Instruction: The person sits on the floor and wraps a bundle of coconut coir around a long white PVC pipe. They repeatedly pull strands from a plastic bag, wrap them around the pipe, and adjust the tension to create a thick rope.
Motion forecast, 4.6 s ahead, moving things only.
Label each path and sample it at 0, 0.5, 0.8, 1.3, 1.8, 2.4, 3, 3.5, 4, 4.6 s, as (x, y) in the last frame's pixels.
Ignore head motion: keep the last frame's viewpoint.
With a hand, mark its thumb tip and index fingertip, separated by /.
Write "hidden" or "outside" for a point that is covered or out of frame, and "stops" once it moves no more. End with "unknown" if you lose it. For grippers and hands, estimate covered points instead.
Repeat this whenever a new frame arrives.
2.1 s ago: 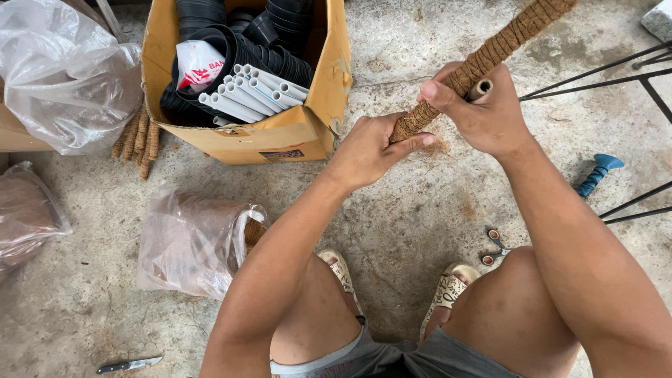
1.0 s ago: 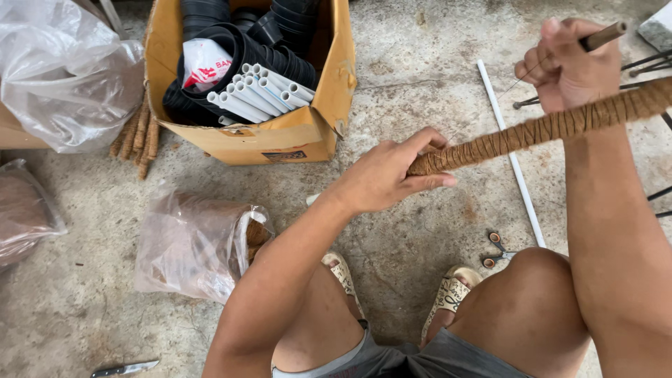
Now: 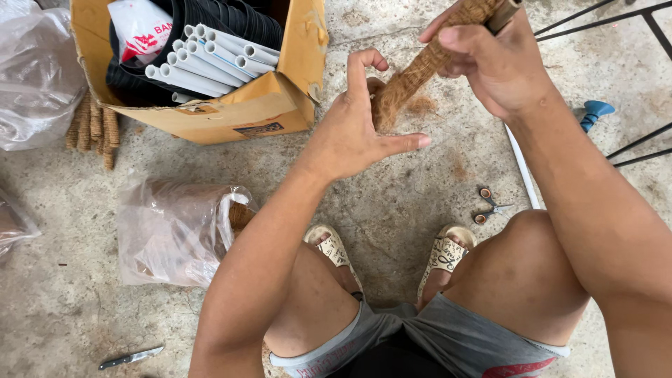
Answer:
coir-wrapped PVC pipe: (439, 50) (440, 52) (451, 53) (491, 115) (461, 133) (477, 118) stops
cardboard thread spool: (503, 15) (497, 27) (533, 20) (502, 129) (461, 157) (455, 120) (444, 133) (443, 139) (445, 138) (461, 131)
round clump of coir: (382, 105) (381, 87) (348, 78) (350, 133) (400, 120) stops
thin tuft of coir: (421, 106) (421, 106) (421, 106) (421, 106) (421, 106) (425, 108) (417, 131) (414, 137) (416, 137) (436, 133)
left hand: (431, 139)/(382, 58) (377, 83)/(379, 76) (336, 69)/(346, 68) (346, 123)/(345, 123) (392, 127)/(379, 128) (418, 109)/(419, 111) (411, 125)/(405, 127) (405, 133)/(403, 135) (413, 135)/(412, 122) (378, 143)/(379, 146)
right hand: (447, 37)/(440, 27) (442, 48)/(434, 46) (481, 31)/(468, 39) (476, 131)/(479, 145) (450, 150)/(458, 171) (436, 115)/(439, 109) (424, 135)/(422, 146) (424, 140)/(428, 155) (421, 138)/(419, 142) (437, 125)/(435, 132)

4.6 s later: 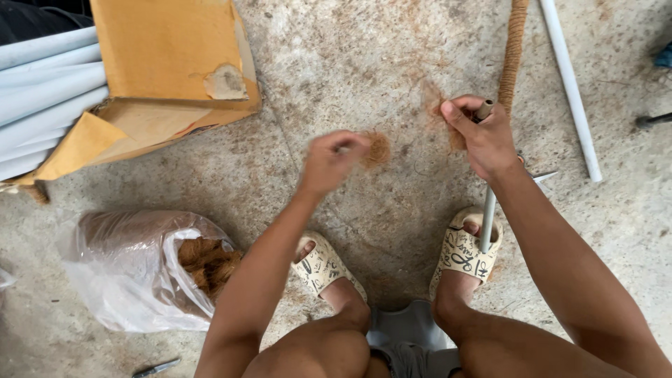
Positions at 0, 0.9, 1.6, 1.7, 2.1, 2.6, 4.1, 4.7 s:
cardboard thread spool: (483, 111) (478, 124) (472, 134) (460, 137) (450, 137) (457, 134) (446, 141) (485, 122)
thin tuft of coir: (443, 118) (430, 121) (430, 130) (418, 132) (403, 140) (403, 132) (407, 148) (431, 112)
left hand: (362, 143)/(364, 145) (385, 182)/(372, 209) (347, 155)/(342, 151) (390, 152)/(388, 148) (389, 138)/(393, 143) (363, 134)/(362, 128) (412, 175)/(402, 161) (332, 148)/(333, 144)
right hand: (443, 108)/(442, 117) (446, 116)/(443, 124) (436, 131)/(433, 134) (422, 141)/(421, 140) (415, 142)/(416, 145) (420, 136)/(420, 138) (412, 149)/(413, 152) (445, 121)/(445, 124)

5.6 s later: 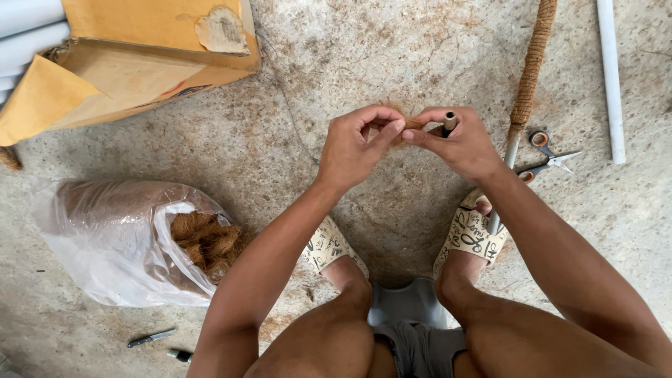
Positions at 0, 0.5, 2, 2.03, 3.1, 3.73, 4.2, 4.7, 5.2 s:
cardboard thread spool: (448, 124) (458, 123) (434, 118) (436, 117) (454, 101) (456, 100) (466, 89) (431, 102) (455, 107)
round clump of coir: (387, 122) (387, 122) (387, 122) (387, 122) (387, 122) (387, 122) (387, 122) (390, 106) (395, 114)
thin tuft of coir: (407, 126) (406, 133) hidden hidden (415, 106) (416, 104) hidden hidden hidden
left hand: (401, 129)/(404, 122) (300, 85)/(287, 74) (397, 125)/(402, 111) (397, 124)/(402, 108) (406, 122)/(406, 92) (403, 113)/(404, 93) (381, 107)/(385, 98) (392, 107)/(390, 89) (403, 114)/(387, 110)
right hand: (406, 139)/(405, 133) (415, 140)/(417, 140) (410, 121)/(404, 116) (412, 118)/(406, 115) (414, 104)/(406, 104) (414, 105)/(408, 102) (427, 99)/(423, 90) (402, 116)/(413, 105) (414, 125)/(420, 100)

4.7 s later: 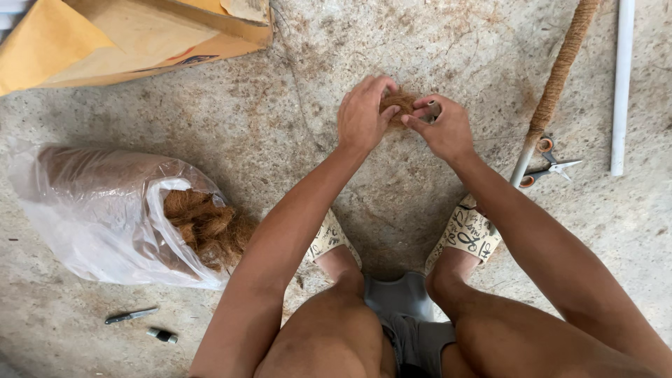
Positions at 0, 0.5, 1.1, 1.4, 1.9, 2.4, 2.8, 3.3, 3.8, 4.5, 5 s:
cardboard thread spool: (434, 109) (460, 116) (468, 120) (462, 114) (461, 75) (492, 23) outside outside outside outside outside
round clump of coir: (399, 108) (406, 116) (393, 115) (336, 132) (322, 155) (356, 57) (451, 89) (541, 161) (519, 260) (545, 281) outside
left hand: (395, 111)/(395, 93) (407, 118)/(392, 113) (383, 122)/(385, 110) (330, 140)/(331, 112) (321, 178)/(314, 73) (347, 69)/(340, 20) (437, 98)/(432, 41) (506, 177)/(536, 67) (563, 334)/(613, 184) outside/(535, 203) unknown
right hand: (404, 121)/(416, 111) (418, 130)/(425, 106) (430, 116)/(429, 122) (433, 109)/(420, 115) (451, 90)/(469, 81) (469, 40)/(493, 33) (589, 86)/(554, 31) (574, 120)/(567, 109) (554, 207)/(526, 172) (524, 232)/(494, 239) (509, 264)/(477, 267)

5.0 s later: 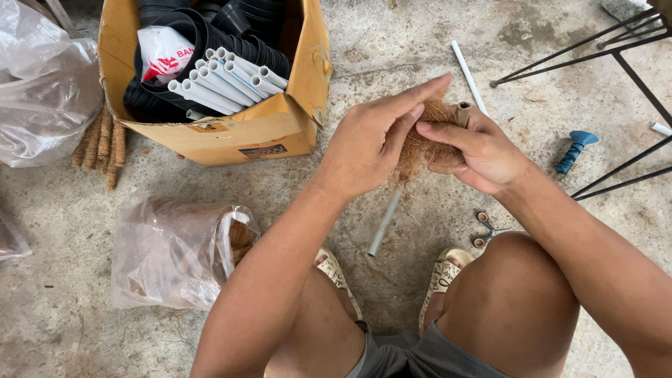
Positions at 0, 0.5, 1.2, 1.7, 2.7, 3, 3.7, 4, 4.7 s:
cardboard thread spool: (462, 114) (476, 113) (472, 114) (452, 122) (445, 111) (451, 109) (443, 117) (436, 121) (463, 107)
round clump of coir: (428, 142) (438, 143) (421, 121) (393, 125) (403, 116) (403, 125) (403, 138) (406, 149) (405, 124)
left hand: (423, 111)/(454, 75) (433, 139)/(448, 84) (409, 103)/(404, 80) (389, 115)/(389, 111) (401, 115)/(408, 88) (388, 121)/(410, 82) (424, 136)/(424, 101) (406, 126)/(435, 102) (417, 119)/(399, 79)
right hand: (426, 129)/(419, 139) (439, 115)/(420, 121) (425, 121)/(414, 118) (412, 143)/(400, 120) (407, 123)/(400, 130) (412, 122)/(406, 133) (409, 139)/(402, 127) (404, 138)/(399, 138) (426, 111)/(422, 116)

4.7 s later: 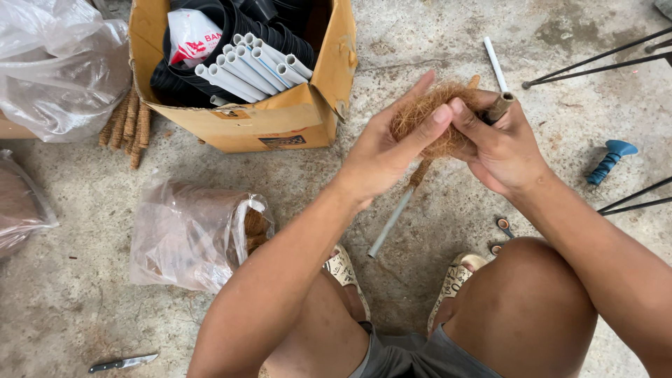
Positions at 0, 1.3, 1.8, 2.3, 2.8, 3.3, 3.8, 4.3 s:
cardboard thread spool: (499, 107) (506, 110) (507, 115) (496, 118) (475, 146) (482, 116) (480, 127) (546, 145)
round clump of coir: (435, 122) (438, 125) (427, 132) (427, 128) (420, 130) (429, 127) (428, 129) (396, 136)
left hand: (450, 117)/(431, 74) (430, 119)/(441, 109) (422, 114)/(438, 111) (431, 121)/(439, 116) (421, 123)/(434, 119) (425, 129)/(437, 116) (436, 135)/(446, 117) (395, 133)/(398, 126)
right hand: (458, 109)/(453, 114) (483, 108)/(447, 115) (453, 121)/(440, 111) (438, 114)/(438, 103) (447, 129)/(431, 108) (456, 108)/(454, 129) (443, 136)/(446, 125) (511, 131)/(496, 145)

